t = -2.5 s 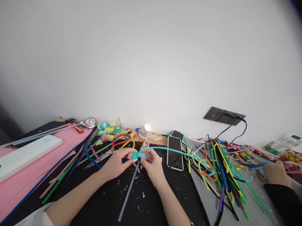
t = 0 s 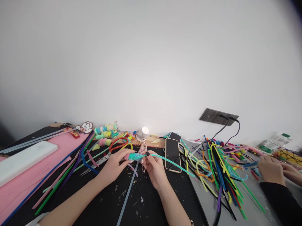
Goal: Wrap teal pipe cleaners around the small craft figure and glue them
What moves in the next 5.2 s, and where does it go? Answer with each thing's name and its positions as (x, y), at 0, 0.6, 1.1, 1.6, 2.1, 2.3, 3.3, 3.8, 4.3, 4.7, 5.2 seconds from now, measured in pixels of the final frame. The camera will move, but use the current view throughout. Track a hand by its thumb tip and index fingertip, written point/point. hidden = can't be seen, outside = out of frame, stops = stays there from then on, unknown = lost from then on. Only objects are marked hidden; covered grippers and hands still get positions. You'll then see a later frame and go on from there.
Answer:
pink, teal and blue craft figure: (134, 157) (134, 160) (134, 157) (135, 154) (134, 153) (127, 148) (120, 153) (124, 151) stops
teal pipe cleaner: (169, 161) (171, 165) (168, 166) (168, 167) (169, 155) (162, 148) (71, 191) (112, 193) (114, 194) stops
pink hot glue gun: (143, 150) (143, 150) (143, 150) (143, 150) (143, 150) (143, 155) (147, 152) (147, 153) (141, 156) stops
left hand: (130, 159)/(135, 154) (132, 161)/(136, 159) (132, 159)/(136, 154) (133, 156)/(136, 151) (132, 153)/(132, 147) (124, 146)/(123, 144) (123, 143)/(123, 148) (127, 146)/(124, 147) stops
right hand: (147, 153)/(144, 156) (146, 153)/(145, 158) (141, 158)/(142, 158) (141, 158)/(142, 157) (142, 156)/(142, 156) (149, 158)/(145, 153) (151, 160)/(151, 148) (143, 156)/(141, 153) (138, 161)/(136, 158) (138, 161)/(135, 157) (137, 161)/(135, 155)

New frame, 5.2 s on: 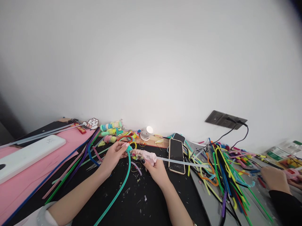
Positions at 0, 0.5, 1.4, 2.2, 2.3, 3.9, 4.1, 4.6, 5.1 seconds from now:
right hand: (142, 160)/(139, 153) (144, 159)/(141, 154) (142, 160)/(139, 156) (144, 159)/(141, 159) (144, 159)/(142, 159) (144, 158)/(141, 163) (144, 158)/(143, 164) (145, 157)/(146, 166) (144, 158)/(145, 166)

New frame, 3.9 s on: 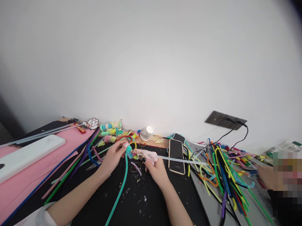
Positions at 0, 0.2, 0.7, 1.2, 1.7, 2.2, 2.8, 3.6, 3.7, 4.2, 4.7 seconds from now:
pink, teal and blue craft figure: (128, 150) (128, 150) (129, 150) (129, 150) (129, 150) (128, 146) (137, 154) (141, 164) (142, 164) (140, 165) (140, 166)
teal pipe cleaner: (121, 190) (121, 190) (121, 190) (121, 191) (122, 191) (131, 187) (159, 189) (174, 154) (174, 150) (173, 152) (171, 151)
left hand: (130, 143)/(130, 144) (130, 143)/(129, 144) (130, 143)/(129, 144) (130, 143)/(129, 145) (130, 143)/(129, 145) (127, 140)/(125, 141) (137, 151)/(133, 150) (142, 160)/(140, 159) (142, 161)/(140, 160) (141, 172)/(140, 162) (139, 172)/(138, 163)
right hand: (144, 158)/(141, 163) (144, 158)/(143, 164) (145, 157)/(146, 166) (144, 158)/(144, 166) (145, 157)/(145, 164) (153, 162)/(152, 151) (142, 161)/(143, 166) (147, 154)/(148, 163) stops

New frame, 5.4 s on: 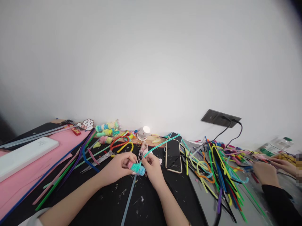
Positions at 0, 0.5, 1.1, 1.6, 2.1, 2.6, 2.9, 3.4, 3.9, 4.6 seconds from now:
pink, teal and blue craft figure: (137, 168) (137, 167) (137, 163) (136, 163) (137, 162) (136, 163) (137, 164) (137, 163) (136, 163) (133, 160)
teal pipe cleaner: (159, 145) (159, 145) (163, 144) (165, 145) (164, 145) (166, 145) (168, 145) (168, 146) (167, 146) (174, 161)
left hand: (134, 173)/(133, 165) (136, 173)/(136, 164) (136, 169)/(138, 156) (137, 169)/(139, 159) (138, 168)/(139, 157) (138, 157)/(138, 153) (138, 158)/(138, 154) (139, 162)/(138, 156) (139, 166)/(136, 160) (136, 163)/(133, 159)

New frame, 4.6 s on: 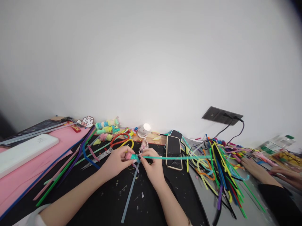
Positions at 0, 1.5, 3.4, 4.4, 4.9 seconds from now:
pink, teal and blue craft figure: (133, 157) (128, 146) stops
teal pipe cleaner: (175, 158) (152, 187) (146, 185) stops
left hand: (136, 160)/(133, 156) (131, 148)/(126, 145) (127, 147)/(126, 143) stops
right hand: (141, 156)/(140, 160) (149, 160)/(149, 147) unknown

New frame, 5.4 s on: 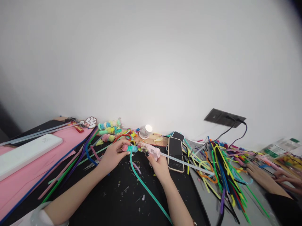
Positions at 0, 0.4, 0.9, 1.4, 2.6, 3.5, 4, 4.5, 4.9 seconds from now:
pink, teal and blue craft figure: (130, 149) (125, 142) (124, 139) (131, 147) (132, 151) (136, 159) (138, 163) (138, 165) (139, 166)
teal pipe cleaner: (147, 189) (143, 178) (138, 175) (132, 182) (147, 171) (171, 155) stops
left hand: (131, 152)/(129, 147) (127, 145)/(122, 140) (124, 141)/(120, 137) (132, 149)/(128, 143) (133, 154)/(131, 149) (135, 163)/(136, 157) (135, 168)/(137, 160) unknown

